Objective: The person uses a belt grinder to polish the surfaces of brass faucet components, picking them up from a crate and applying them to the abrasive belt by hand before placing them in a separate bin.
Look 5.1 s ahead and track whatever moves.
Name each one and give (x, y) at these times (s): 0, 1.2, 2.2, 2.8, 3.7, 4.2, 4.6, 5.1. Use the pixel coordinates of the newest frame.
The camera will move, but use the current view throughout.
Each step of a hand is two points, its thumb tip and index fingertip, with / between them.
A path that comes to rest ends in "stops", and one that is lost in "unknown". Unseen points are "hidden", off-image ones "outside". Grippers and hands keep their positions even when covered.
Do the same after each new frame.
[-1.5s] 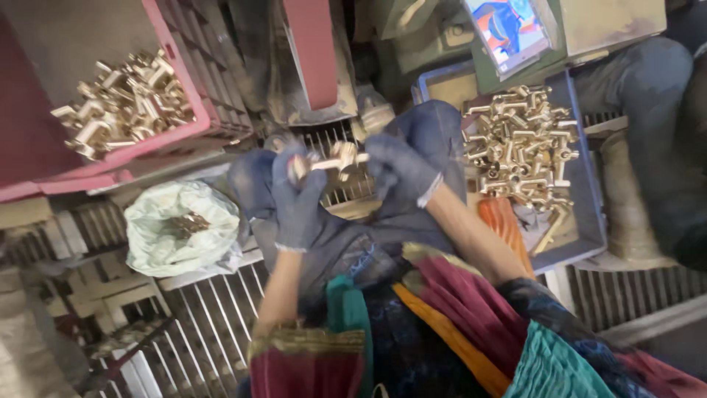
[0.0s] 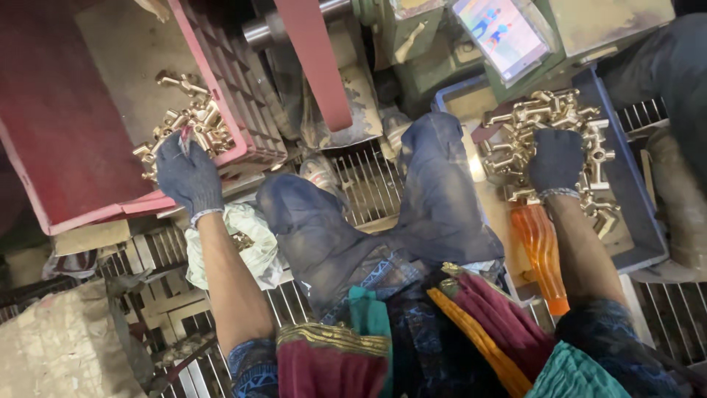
brass faucet body: hidden (366, 170) (373, 147) (364, 192) (321, 160) (337, 190) (366, 216) (383, 173)
left hand: (191, 145)/(174, 133) (319, 194)/(310, 176) (329, 163)/(334, 162) (333, 198)/(325, 182) (291, 158)/(294, 162) (300, 187)/(308, 183) (294, 237)/(279, 225) (334, 193)/(320, 172)
right hand: (541, 152)/(540, 139) (396, 168)/(401, 149) (389, 123)/(391, 132) (390, 184)/(386, 166) (344, 146)/(345, 143) (362, 185)/(364, 160) (399, 207)/(397, 191) (406, 172)/(415, 149)

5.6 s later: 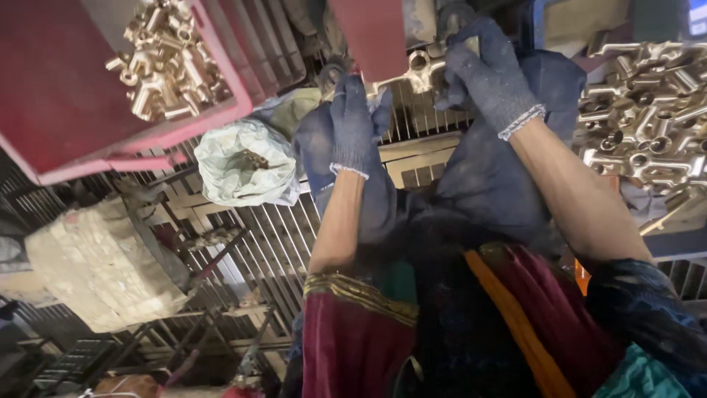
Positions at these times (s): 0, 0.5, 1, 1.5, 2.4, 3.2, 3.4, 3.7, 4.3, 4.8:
brass faucet body: (419, 71) (430, 69) (368, 87) (354, 80) (425, 173) (405, 160) (437, 60) (436, 56) (422, 59) (397, 114)
left hand: (354, 78)/(365, 75) (368, 75)/(387, 75) (331, 103)/(320, 81) (319, 71)/(325, 75) (321, 204)/(322, 181) (354, 168)/(331, 147) (360, 67)/(364, 53) (369, 66)/(381, 62) (374, 74)/(387, 72) (355, 128)/(350, 106)
right hand: (450, 53)/(456, 44) (464, 47)/(467, 44) (407, 90)/(428, 42) (386, 68)/(391, 67) (417, 196)/(419, 159) (440, 159)/(453, 139) (469, 71)/(484, 43) (470, 44)/(482, 28) (455, 24)/(448, 35) (439, 127)/(451, 74)

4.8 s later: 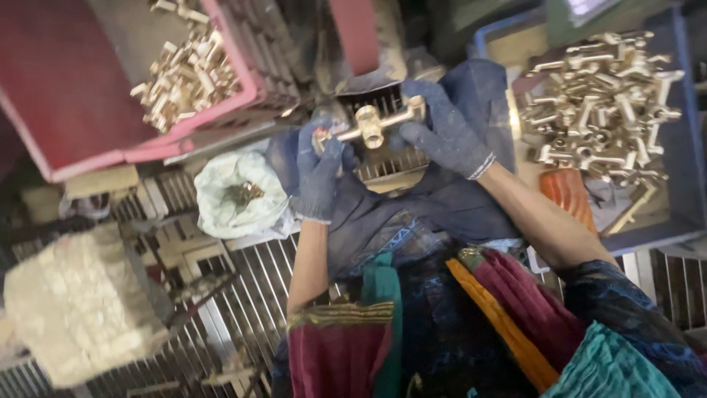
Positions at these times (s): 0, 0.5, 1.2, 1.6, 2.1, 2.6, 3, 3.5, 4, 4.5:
brass faucet body: (370, 126) (333, 104) (329, 145) (404, 126) (372, 97) (368, 86) (374, 78) (329, 153) (322, 109) (314, 114)
left hand: (336, 141)/(331, 125) (299, 105)/(302, 103) (288, 149)/(296, 149) (284, 179)/(272, 172) (318, 101)/(324, 95) (315, 96)/(323, 90) (325, 96)/(334, 91) (294, 164)/(280, 143) (288, 106)/(291, 107) (281, 113)/(289, 119)
right hand: (406, 131)/(409, 89) (362, 100)/(364, 83) (356, 143)/(352, 120) (441, 118)/(435, 116) (398, 95)/(408, 78) (388, 65)/(392, 66) (393, 59)/(395, 69) (362, 146)/(366, 106) (349, 104)/(361, 85) (338, 105)/(336, 102)

